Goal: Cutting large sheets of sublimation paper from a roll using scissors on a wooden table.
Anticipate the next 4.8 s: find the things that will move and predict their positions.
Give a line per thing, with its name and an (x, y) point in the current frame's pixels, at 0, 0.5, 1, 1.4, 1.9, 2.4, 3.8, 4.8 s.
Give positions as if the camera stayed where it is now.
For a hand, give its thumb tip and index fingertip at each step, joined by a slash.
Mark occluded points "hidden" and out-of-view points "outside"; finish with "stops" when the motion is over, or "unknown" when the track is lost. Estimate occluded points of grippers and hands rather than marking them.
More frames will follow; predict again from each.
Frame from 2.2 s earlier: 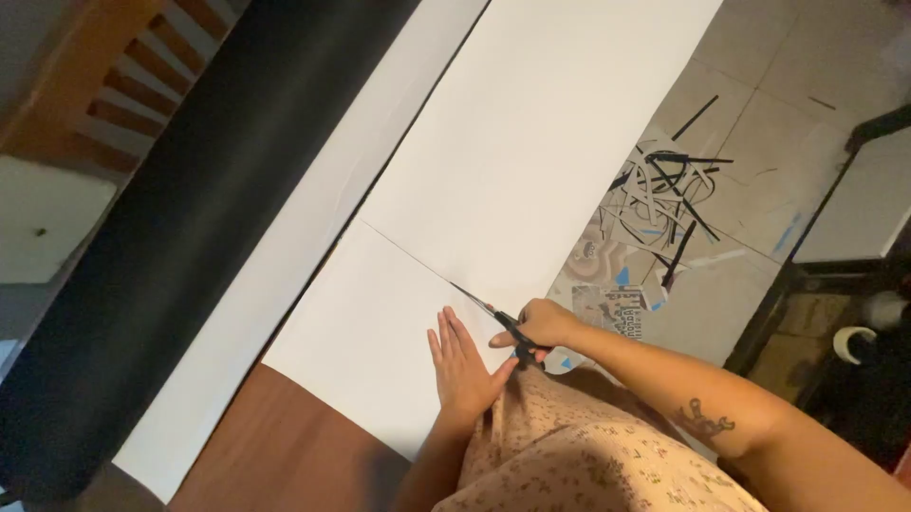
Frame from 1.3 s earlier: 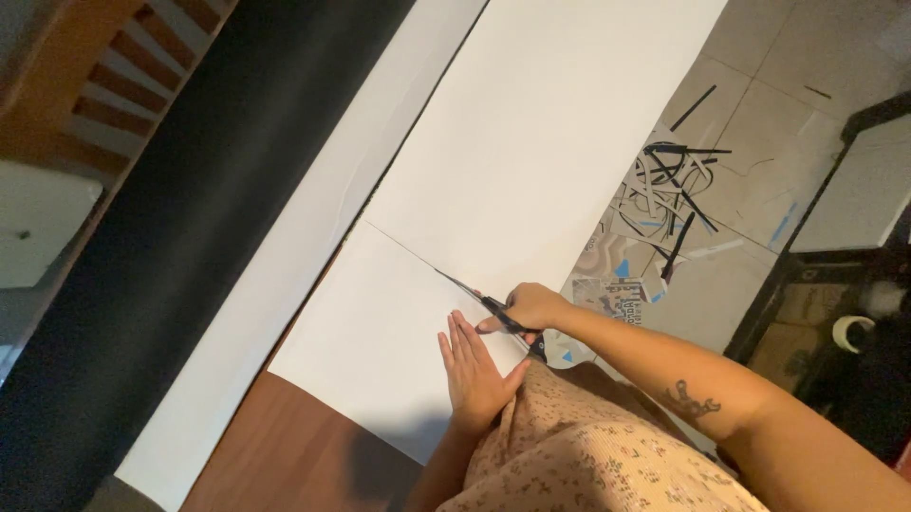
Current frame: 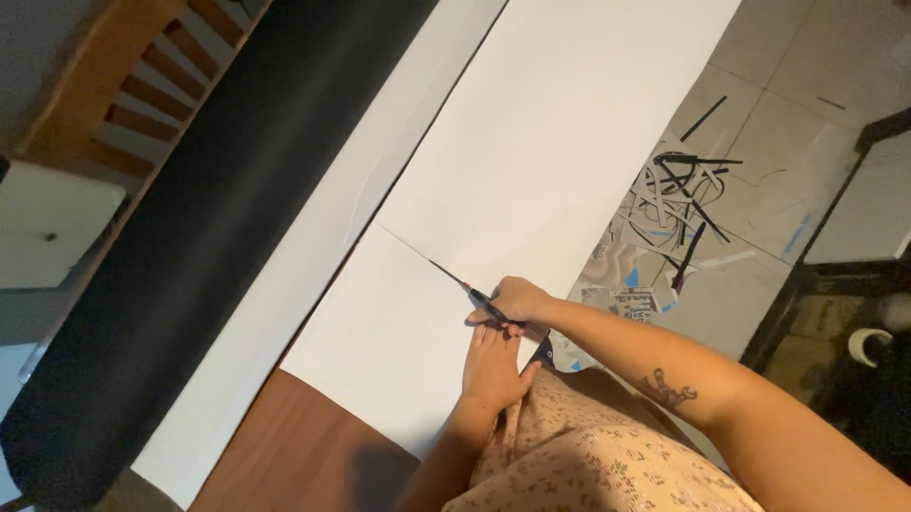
black-handled scissors: (475, 294) (458, 286) (438, 272) (424, 262) (413, 255) (398, 251) (448, 289) (429, 305)
white paper template sheet: (406, 341) (406, 341) (406, 341) (406, 341) (406, 341) (406, 341) (411, 345) (375, 391)
left hand: (542, 364)/(519, 331) (538, 363)/(516, 333) (535, 363)/(513, 330) (532, 364)/(512, 333) (531, 364)/(509, 328) (527, 373)/(504, 348) (378, 410)/(368, 411) (334, 462)/(346, 469)
right hand: (475, 321)/(492, 323) (445, 318)/(478, 317) (430, 298)/(456, 299) (413, 287)/(442, 289) (402, 279)/(435, 271) (385, 274)/(416, 272) (485, 302)/(478, 295) (451, 317)/(444, 318)

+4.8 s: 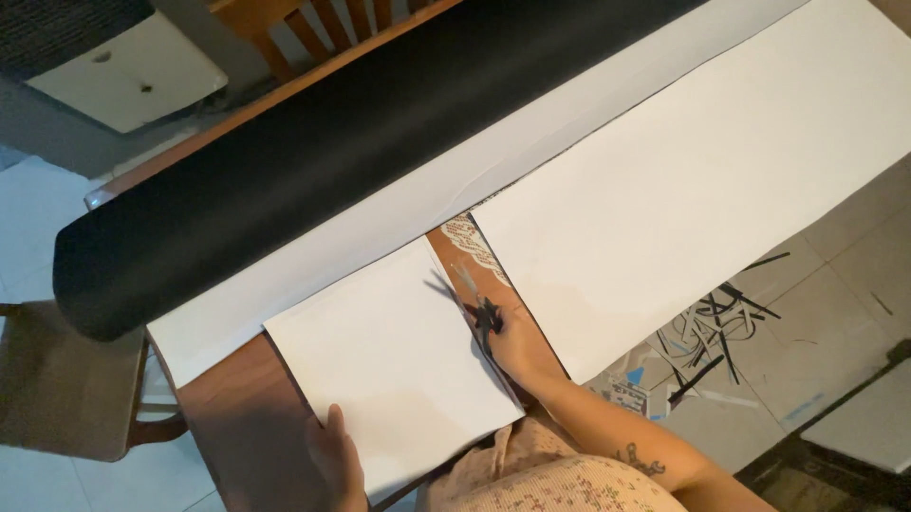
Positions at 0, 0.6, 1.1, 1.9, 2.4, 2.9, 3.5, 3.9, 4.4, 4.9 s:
black-handled scissors: (483, 309) (639, 223) (658, 201) (673, 197) (659, 197) (657, 198) (644, 203) (748, 217) (788, 329) (789, 331)
white paper template sheet: (391, 363) (541, 283) (576, 266) (595, 261) (592, 254) (591, 254) (589, 255) (580, 247) stops
left hand: (331, 409)/(336, 421) (307, 416)/(296, 424) (498, 298)/(493, 295) (543, 277)/(548, 269) (538, 274)/(545, 260) (534, 274)/(538, 261) (560, 254)/(557, 241) (609, 281)/(586, 250) (684, 310)/(690, 249) (728, 303)/(678, 250)
right hand: (498, 329)/(490, 327) (616, 252)/(621, 249) (639, 235)/(649, 225) (657, 218)/(671, 208) (664, 222)/(666, 215) (668, 221)/(666, 210) (658, 223)/(658, 209) (736, 239)/(745, 243) (783, 348)/(803, 356) (796, 349)/(802, 357)

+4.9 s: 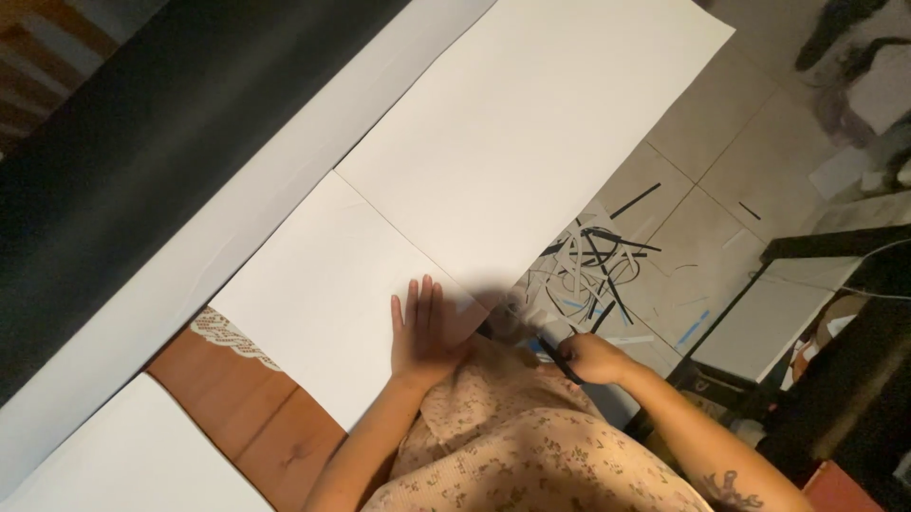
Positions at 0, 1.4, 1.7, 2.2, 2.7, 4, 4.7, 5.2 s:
black-handled scissors: (551, 351) (504, 327) (494, 321) (493, 313) (479, 303) (453, 275) (439, 267) (426, 257)
left hand: (484, 341)/(437, 288) (469, 342)/(429, 284) (470, 343)/(429, 284) (467, 342)/(426, 285) (468, 343)/(424, 284) (477, 343)/(436, 288) (475, 345)/(473, 303) (472, 337)/(478, 296)
right hand: (555, 372)/(564, 377) (518, 345)/(525, 352) (499, 340)/(518, 346) (496, 333)/(508, 336) (487, 329)/(495, 331) (454, 305)/(463, 310) (427, 290)/(456, 296) (409, 279)/(450, 292)

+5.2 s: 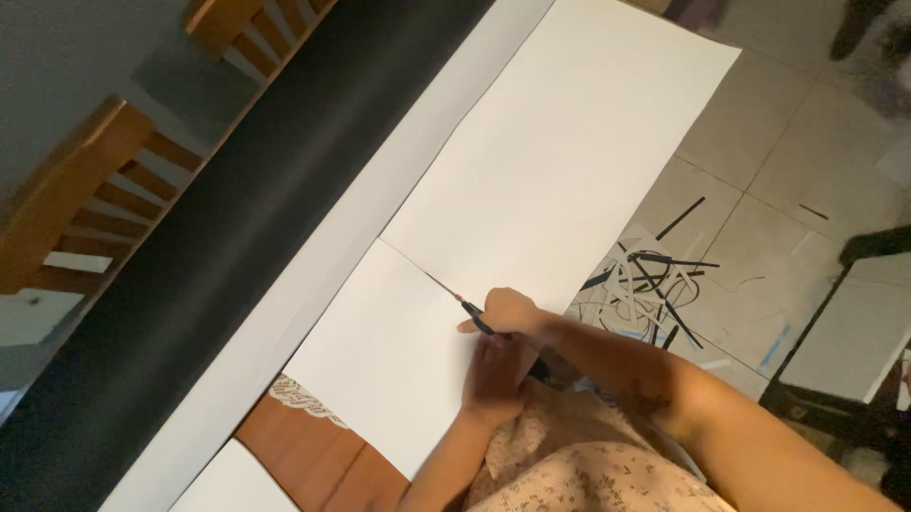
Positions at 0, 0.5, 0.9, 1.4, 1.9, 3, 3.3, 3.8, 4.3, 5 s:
black-handled scissors: (470, 309) (448, 292) (437, 285) (427, 277) (410, 265) (444, 277) (436, 283) (374, 386) (340, 490) (415, 302)
long white paper strip: (524, 208) (524, 208) (524, 208) (524, 208) (524, 208) (524, 208) (524, 208) (477, 265) (520, 199) (520, 199)
white paper template sheet: (403, 356) (403, 356) (403, 356) (403, 356) (403, 356) (422, 352) (398, 395) outside outside (285, 412)
left hand: (524, 381)/(525, 340) (531, 381)/(520, 320) (524, 378)/(517, 325) (527, 381)/(519, 325) (530, 371)/(519, 325) (375, 421)/(357, 423) (340, 463)/(327, 461) outside outside outside
right hand: (457, 331)/(496, 340) (432, 315)/(478, 320) (422, 307)/(463, 313) (419, 298)/(453, 306) (403, 287)/(431, 289) (475, 294)/(472, 275) (467, 294)/(467, 280) (394, 393)/(391, 396) (360, 491)/(353, 466) (394, 353)/(400, 329)

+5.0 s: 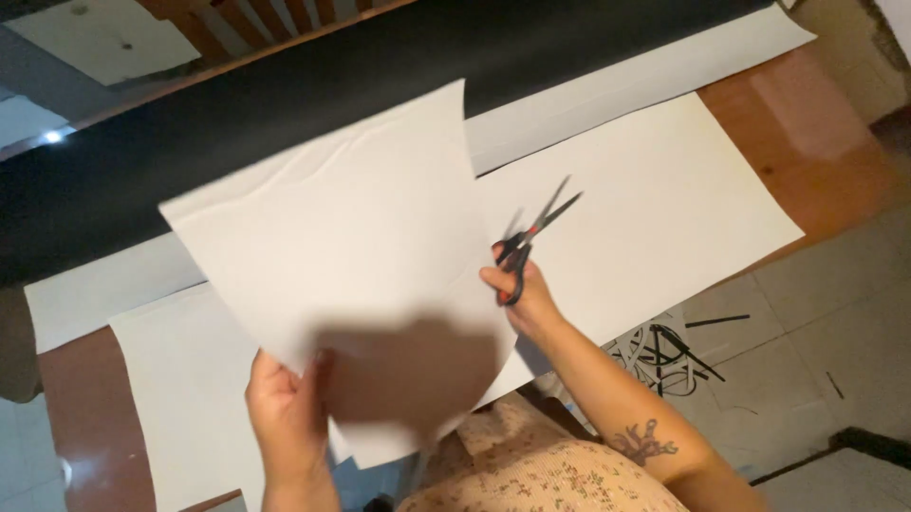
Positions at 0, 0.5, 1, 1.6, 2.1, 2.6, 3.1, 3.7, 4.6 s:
black-handled scissors: (525, 240) (584, 234) (580, 237) (576, 234) (577, 232) (574, 229) (611, 235) (691, 400) (650, 369)
white paper template sheet: (363, 263) (495, 281) (495, 279) (493, 283) (494, 279) (489, 278) (493, 283) (493, 272) (493, 272)
left hand: (327, 349)/(312, 324) (413, 302)/(400, 294) (384, 301)/(403, 290) (390, 299)/(404, 292) (378, 312)/(403, 299) (380, 316)/(406, 304) (443, 318)/(414, 307) (592, 353)/(585, 291) (606, 344)/(588, 288)
right hand: (482, 272)/(494, 256) (579, 262)/(586, 255) (573, 258)/(585, 252) (568, 260)/(579, 253) (566, 255)/(579, 251) (561, 251)/(574, 247) (579, 250)/(597, 249) (680, 408)/(691, 415) (631, 384)/(658, 391)

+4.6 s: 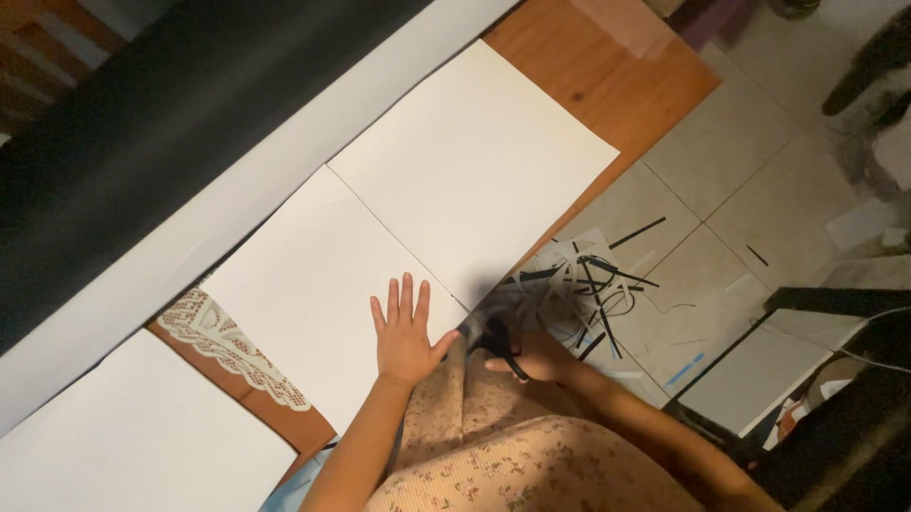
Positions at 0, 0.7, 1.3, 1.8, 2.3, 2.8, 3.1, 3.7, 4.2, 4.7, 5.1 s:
black-handled scissors: (498, 346) (488, 332) (478, 322) (461, 307) (452, 298) (444, 289) (432, 279) (421, 268) (408, 261) (398, 247) (383, 234)
left hand: (459, 331)/(427, 282) (460, 335)/(418, 284) (461, 336)/(414, 283) (460, 337)/(412, 284) (460, 337)/(410, 284) (459, 339)/(407, 282) (458, 337)/(406, 282) (462, 339)/(412, 284) (476, 346)/(453, 294) (462, 339)/(449, 295) (460, 334)/(453, 285)
right hand: (481, 368)/(512, 364) (474, 357)/(507, 365) (461, 343)/(499, 357) (462, 331)/(476, 351) (452, 316)/(471, 335) (441, 315)/(461, 327) (435, 298)/(448, 308) (427, 295)/(434, 300) (390, 288)/(431, 279) (394, 271)/(419, 270) (361, 256)/(407, 271)

